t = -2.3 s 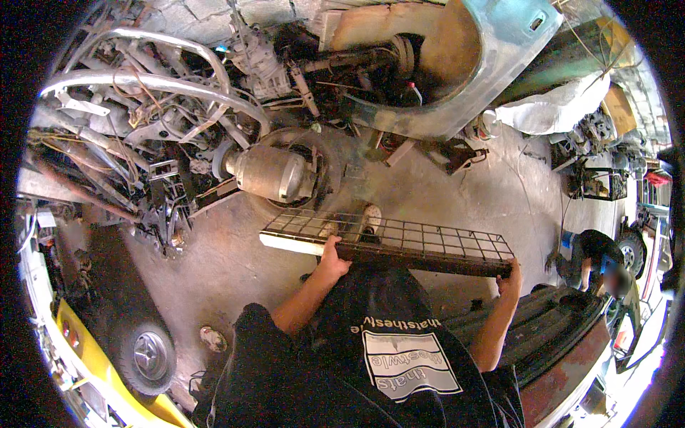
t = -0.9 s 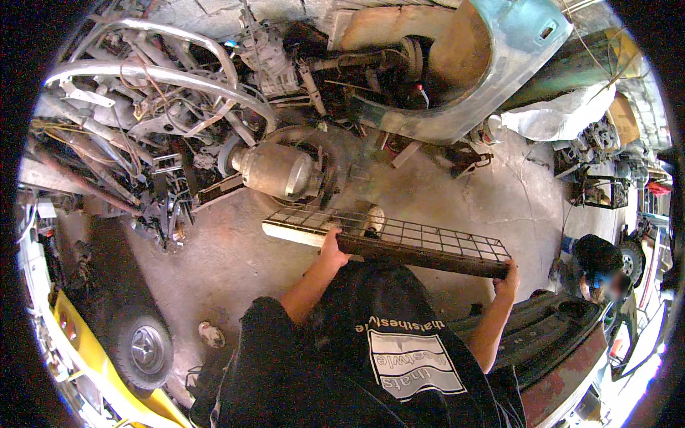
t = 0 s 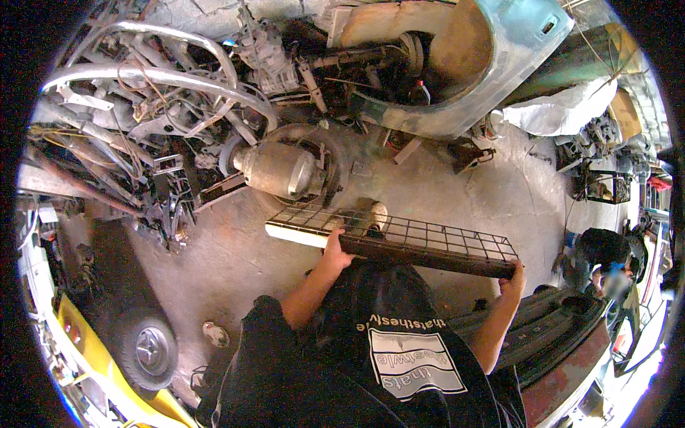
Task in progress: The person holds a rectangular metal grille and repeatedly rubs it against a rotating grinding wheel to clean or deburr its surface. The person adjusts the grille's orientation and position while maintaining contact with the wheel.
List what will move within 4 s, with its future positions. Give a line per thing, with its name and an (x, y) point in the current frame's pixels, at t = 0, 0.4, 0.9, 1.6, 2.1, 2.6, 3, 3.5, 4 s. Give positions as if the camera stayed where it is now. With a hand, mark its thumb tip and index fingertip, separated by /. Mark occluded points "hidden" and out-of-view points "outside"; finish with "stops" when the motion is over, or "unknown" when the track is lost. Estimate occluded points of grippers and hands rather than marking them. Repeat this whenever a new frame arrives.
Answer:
rectangular metal wire grille: (392, 240) (384, 238) (380, 237) (395, 243) (393, 244) (404, 248) (413, 252) (406, 248) (403, 249)
left hand: (344, 229)/(353, 229) (333, 226)/(340, 227) (332, 229)/(340, 227) (342, 250)/(346, 247) (338, 249)/(345, 246) (353, 253)/(360, 253) (366, 257)/(373, 257) (361, 249)/(367, 249) (361, 241)/(366, 243)
right hand: (516, 258)/(513, 262) (508, 251)/(505, 255) (505, 250)/(503, 254) (522, 262)/(520, 265) (519, 265)/(517, 267) (532, 280)/(531, 283) (554, 289)/(550, 289) (542, 280)/(540, 284) (526, 292)/(527, 295)

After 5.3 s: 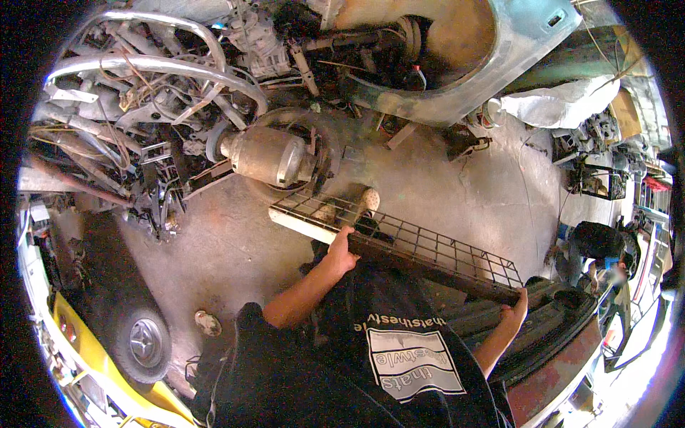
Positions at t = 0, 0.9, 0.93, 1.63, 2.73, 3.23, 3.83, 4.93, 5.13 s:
rectangular metal wire grille: (396, 242) (401, 252) (401, 252) (411, 254) (403, 248) (407, 253) (406, 256) (403, 242) (405, 242)
left hand: (353, 228)/(358, 230) (359, 244)/(359, 244) (360, 244)/(360, 243) (368, 241)/(371, 243) (367, 243)/(360, 236) (365, 244)/(369, 245) (363, 255)/(368, 253) (351, 231)/(357, 232) (353, 230)/(360, 232)
right hand: (521, 286)/(518, 291) (528, 301)/(527, 298) (531, 299)/(529, 298) (537, 307)/(532, 309) (533, 298)/(528, 297) (539, 307)/(534, 307) (545, 305)/(541, 305) (530, 287)/(528, 290) (531, 286)/(530, 289)

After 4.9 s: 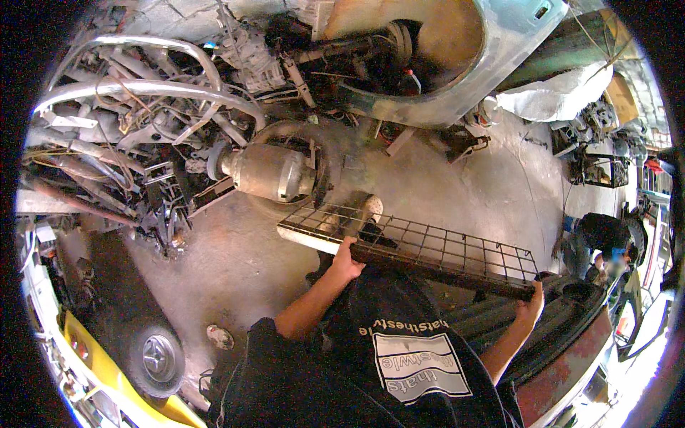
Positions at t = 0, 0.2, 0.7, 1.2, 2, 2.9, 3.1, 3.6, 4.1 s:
left hand: (356, 238)/(362, 239) (358, 237)/(365, 239) (353, 236)/(359, 238) (355, 234)/(360, 237) (366, 239)/(372, 242) (372, 247)/(377, 248) stops
right hand: (536, 282)/(535, 285) (538, 281)/(536, 284) (531, 278)/(531, 282) (535, 277)/(533, 281) (548, 281)/(544, 284) (556, 287)/(552, 287) stops

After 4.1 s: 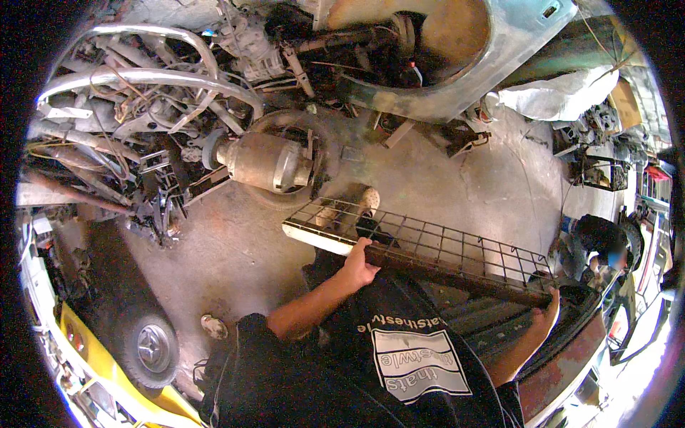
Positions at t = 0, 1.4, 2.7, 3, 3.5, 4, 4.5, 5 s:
rectangular metal wire grille: (417, 247) (413, 237) (407, 239) (409, 238) (407, 237) (402, 238) (394, 233) (385, 233)
left hand: (371, 242)/(375, 243) (360, 222)/(367, 226) (353, 229)/(360, 229) (355, 230)/(360, 232) (351, 228)/(357, 231) (349, 230)/(354, 232) (338, 224)/(345, 224) (341, 223)/(344, 222)
right hand: (553, 288)/(551, 287) (536, 276)/(535, 279) (540, 272)/(538, 275) (537, 275)/(536, 277) (536, 269)/(534, 272) (533, 271)/(532, 274) (513, 266)/(513, 268) (502, 263)/(500, 266)

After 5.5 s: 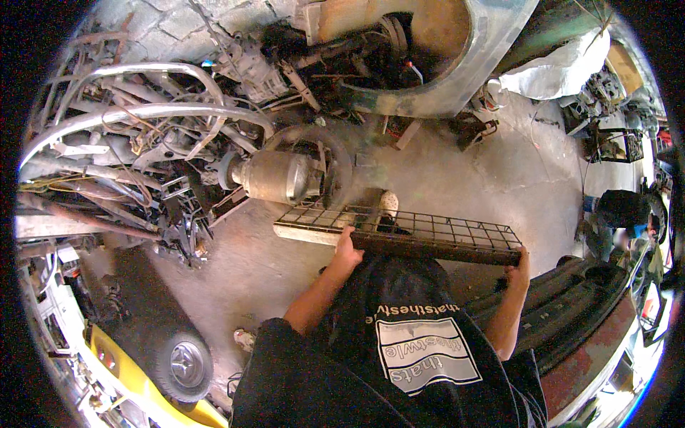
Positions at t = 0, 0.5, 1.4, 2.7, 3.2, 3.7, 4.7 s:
left hand: (355, 227)/(360, 227) (346, 226)/(354, 227) (347, 232)/(351, 233) (344, 232)/(347, 230) (334, 235)/(346, 231) (313, 238)/(337, 248) (267, 228)/(277, 229)
right hand: (522, 244)/(517, 250) (517, 241)/(513, 246) (517, 237)/(515, 239) (515, 230)/(517, 232) (515, 222)/(515, 223) (517, 220)/(516, 220) (505, 235)/(504, 236)

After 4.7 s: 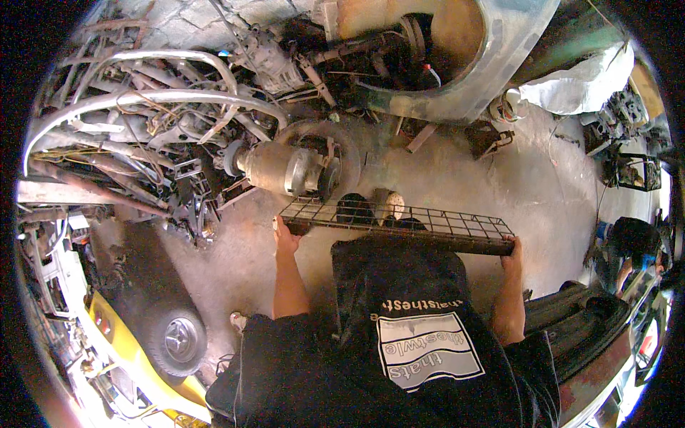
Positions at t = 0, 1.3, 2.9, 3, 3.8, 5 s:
left hand: (278, 215)/(288, 218) (280, 210)/(290, 214) (292, 212)/(292, 215) stops
right hand: (512, 238)/(511, 238) (515, 243)/(509, 244) (510, 252)/(510, 255) (510, 252)/(511, 255) stops

